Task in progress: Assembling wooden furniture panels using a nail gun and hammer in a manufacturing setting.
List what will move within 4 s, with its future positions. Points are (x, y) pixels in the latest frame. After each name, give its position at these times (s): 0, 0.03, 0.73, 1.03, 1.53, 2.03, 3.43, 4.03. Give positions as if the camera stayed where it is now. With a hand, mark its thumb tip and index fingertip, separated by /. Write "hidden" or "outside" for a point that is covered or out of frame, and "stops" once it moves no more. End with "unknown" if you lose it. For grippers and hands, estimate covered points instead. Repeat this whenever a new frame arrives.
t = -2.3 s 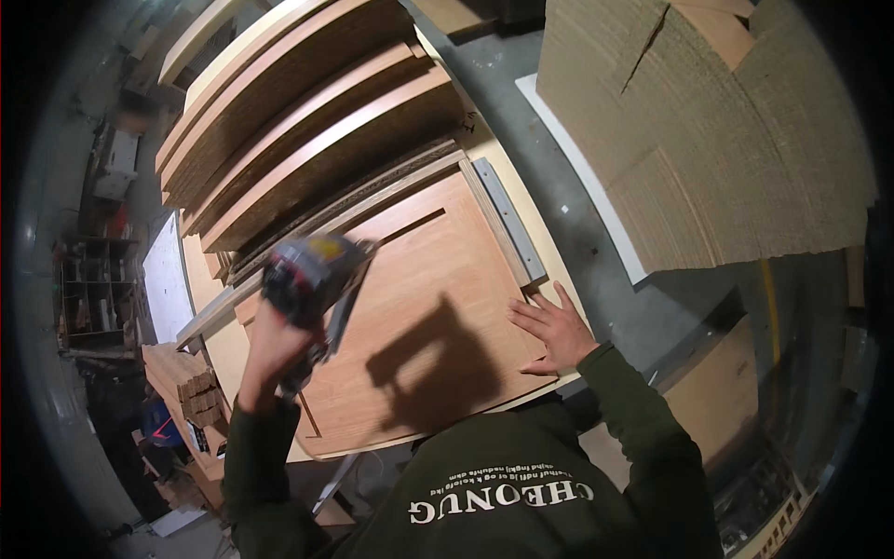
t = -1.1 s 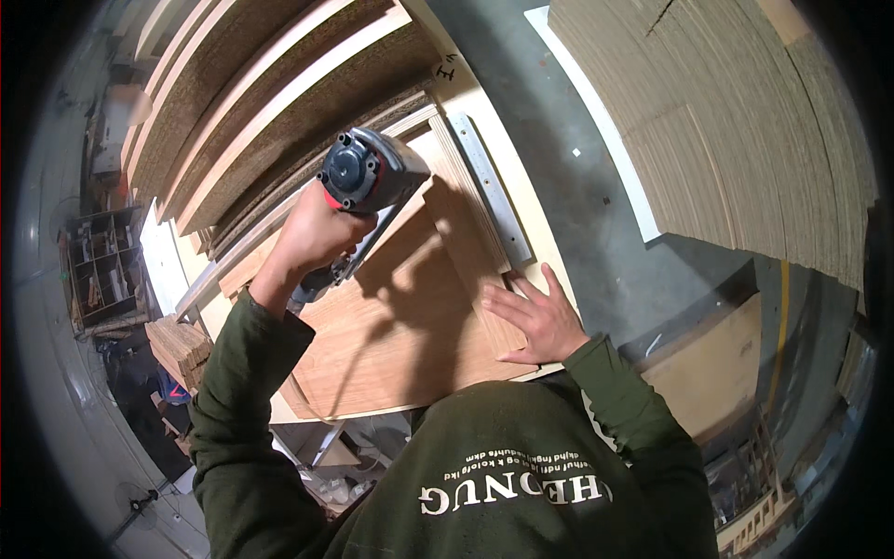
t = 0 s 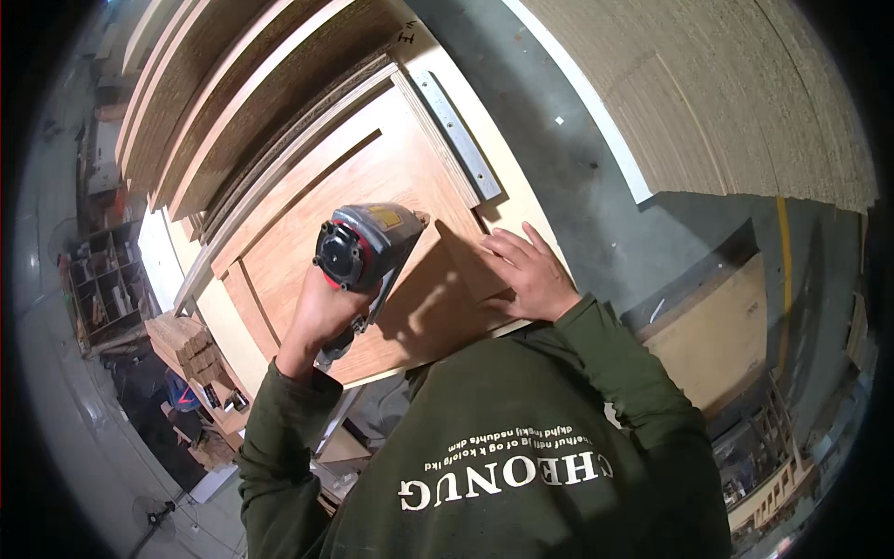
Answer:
gray pneumatic nail gun: (363, 260) (363, 257) (371, 238) (384, 222) (401, 217) (265, 379) (249, 375) (249, 375)
left hand: (376, 289)/(370, 270) (375, 287)/(369, 268) (378, 264)/(379, 245) (391, 257)/(389, 242) (403, 257)/(399, 237) (283, 393)/(277, 394) (279, 323)/(254, 309) (280, 327)/(253, 311)
right hand: (490, 305)/(481, 256) (492, 303)/(483, 257) (497, 296)/(491, 262) (495, 296)/(487, 263) (494, 296)/(483, 255) (408, 319)/(390, 277) (283, 311)/(261, 287) (286, 317)/(264, 283)

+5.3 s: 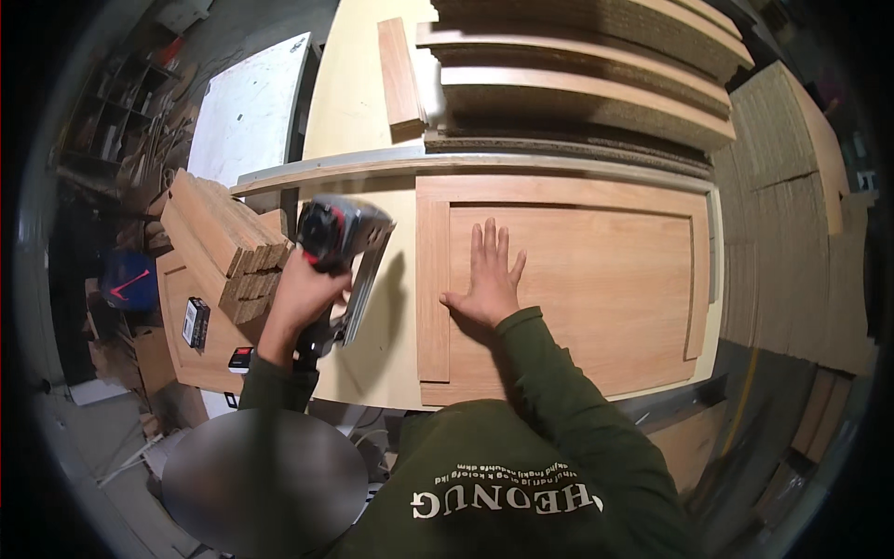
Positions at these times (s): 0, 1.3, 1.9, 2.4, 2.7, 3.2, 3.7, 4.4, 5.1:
gray pneumatic nail gun: (339, 252) (393, 208) (391, 306) (397, 304) (359, 310) (369, 306) (360, 358) (349, 284) (349, 284)
left hand: (345, 275)/(345, 271) (398, 228)/(396, 225) (392, 329)/(388, 322) (395, 327)/(394, 317) (366, 330)/(361, 326) (375, 326)/(370, 322) (369, 377)/(350, 349) outside (236, 295)/(209, 299)

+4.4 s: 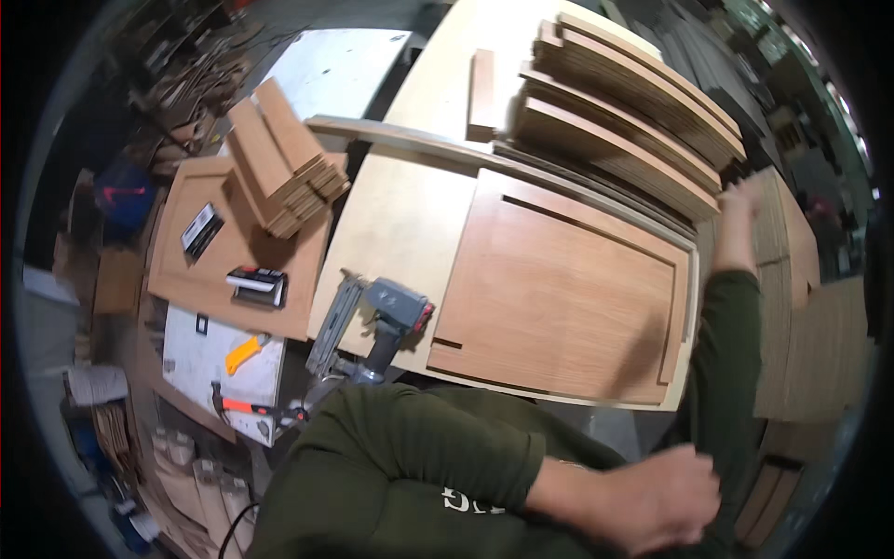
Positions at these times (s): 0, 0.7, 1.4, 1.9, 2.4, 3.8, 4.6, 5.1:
long wooden frame strip: (622, 126) (622, 126) (638, 135) (635, 136) (565, 379) stops
left hand: (686, 523)/(696, 501) (273, 211)/(240, 205) (388, 294)/(369, 244) (398, 222)/(375, 187) (407, 304)/(401, 282) (411, 344)/(401, 334) (392, 324)/(391, 325) (422, 338)/(416, 336)
right hand: (745, 167)/(734, 159) (483, 274)/(489, 246) (588, 127)/(598, 109) (582, 126)/(593, 104) (496, 375)/(512, 345) (649, 397)/(655, 384) (643, 389)/(652, 372) (645, 389)/(672, 369)

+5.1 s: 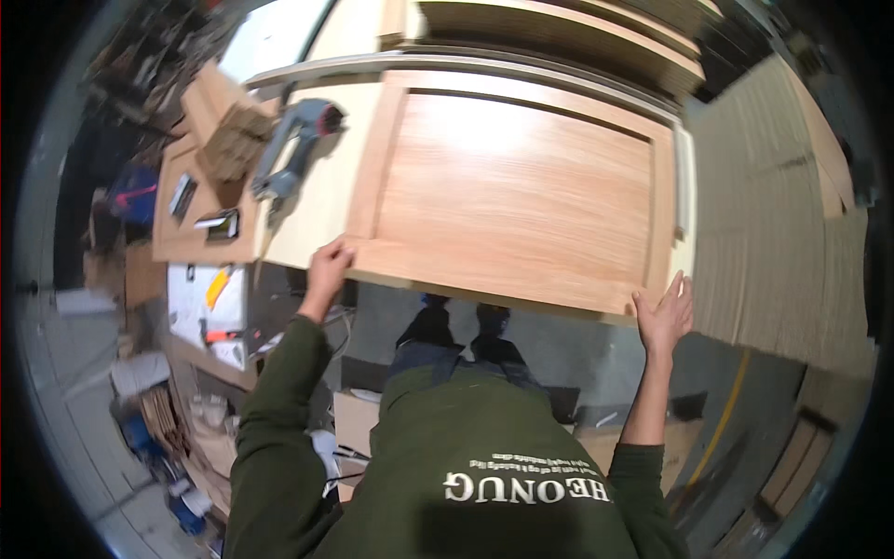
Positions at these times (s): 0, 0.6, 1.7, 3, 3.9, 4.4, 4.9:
orange-handled claw hammer: (223, 335) (223, 335) (223, 335) (223, 335) (296, 271) (281, 270) (197, 331)
left hand: (349, 250)/(347, 250) (365, 256)/(356, 236) (357, 232)/(335, 208) (358, 261)/(342, 238) (322, 266)/(328, 249) (305, 280)/(298, 261) (297, 281)/(285, 268)
right hand: (630, 300)/(667, 276) (480, 292)/(479, 254) (444, 291)/(440, 247) (442, 285)/(438, 229) (440, 284)/(441, 235) stops

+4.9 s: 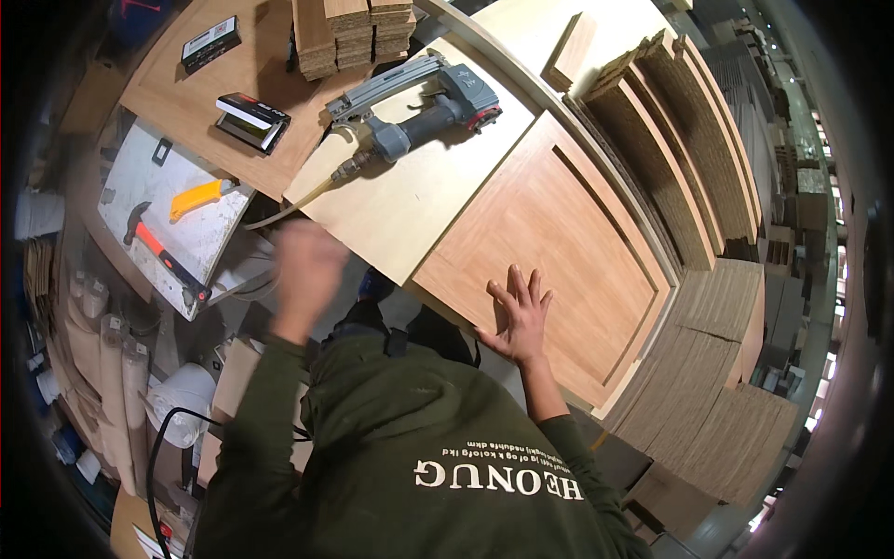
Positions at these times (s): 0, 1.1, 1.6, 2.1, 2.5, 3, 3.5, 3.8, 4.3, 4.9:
gray pneumatic nail gun: (423, 108) (428, 100) (372, 201) (370, 259) (373, 255) (393, 267) (388, 293) (432, 318) (466, 305) (461, 309)
left hand: (324, 253)/(313, 228) (422, 141)/(425, 82) (349, 241)/(364, 210) (358, 285)/(359, 262) (357, 284)/(364, 260) (381, 294)/(386, 273) (378, 313)/(382, 290) (424, 346)/(430, 317) (456, 332)/(456, 319) (453, 336)/(455, 312)

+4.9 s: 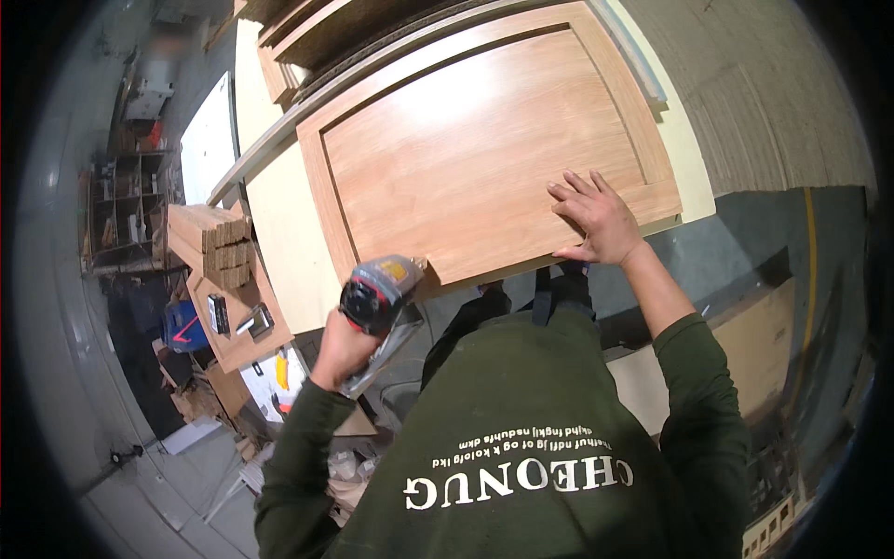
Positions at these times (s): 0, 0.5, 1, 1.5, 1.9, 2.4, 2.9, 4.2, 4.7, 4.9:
gray pneumatic nail gun: (380, 298) (384, 322) (430, 295) (467, 265) (465, 266) (471, 301) (469, 302) (605, 233) (600, 241) (600, 243)
left hand: (388, 322)/(382, 303) (395, 346)/(387, 326) (441, 325)/(432, 297) (478, 288)/(475, 279) (477, 295)/(470, 288) (484, 327)/(478, 314) (482, 327)/(475, 312) (614, 262)/(607, 241) (611, 274)/(601, 245) (608, 275)/(602, 242)
right hand: (563, 254)/(565, 211) (562, 249)/(565, 208) (619, 230)/(621, 181) (659, 220)/(658, 179) (660, 220)/(659, 177) (658, 220)/(657, 177) (659, 218)/(658, 175) (652, 218)/(649, 167) stops

